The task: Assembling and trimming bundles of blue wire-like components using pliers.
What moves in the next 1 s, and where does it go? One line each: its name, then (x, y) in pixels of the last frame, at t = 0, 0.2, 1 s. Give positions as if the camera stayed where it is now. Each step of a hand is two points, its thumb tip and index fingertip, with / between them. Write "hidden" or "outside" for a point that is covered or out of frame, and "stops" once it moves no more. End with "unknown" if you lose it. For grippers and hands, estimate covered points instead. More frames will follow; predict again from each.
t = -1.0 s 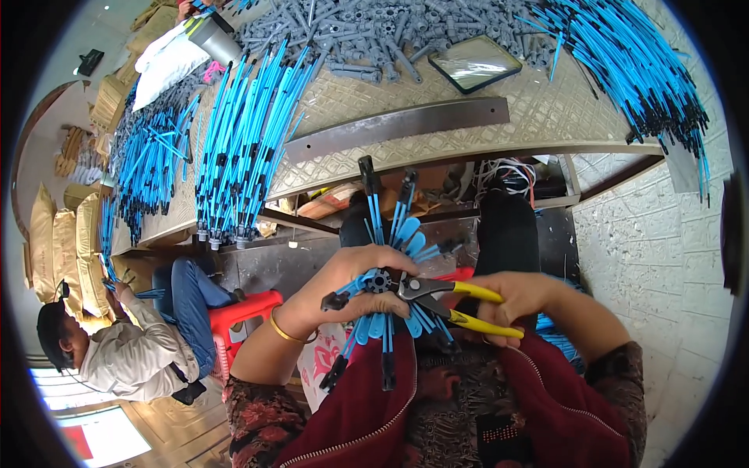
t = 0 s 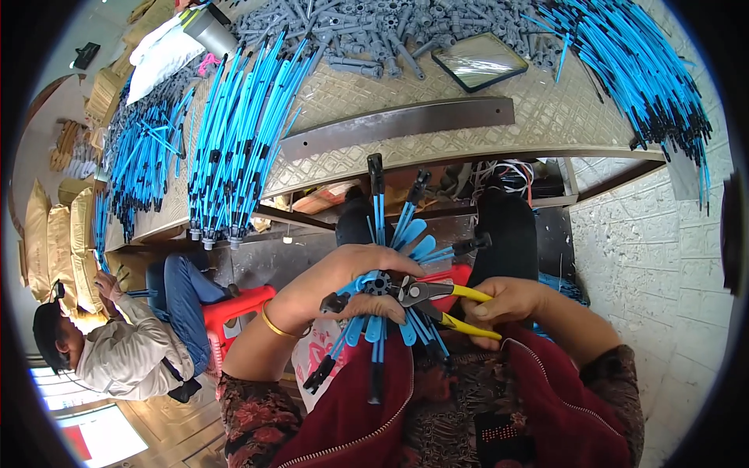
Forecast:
yellow-handled pliers: (444, 304) (448, 303) (455, 288)
left hand: (401, 329)/(419, 274) (402, 333)/(422, 277) (399, 322)/(404, 284)
right hand: (479, 311)/(469, 328) (486, 307)/(479, 324) (481, 305)/(481, 299)

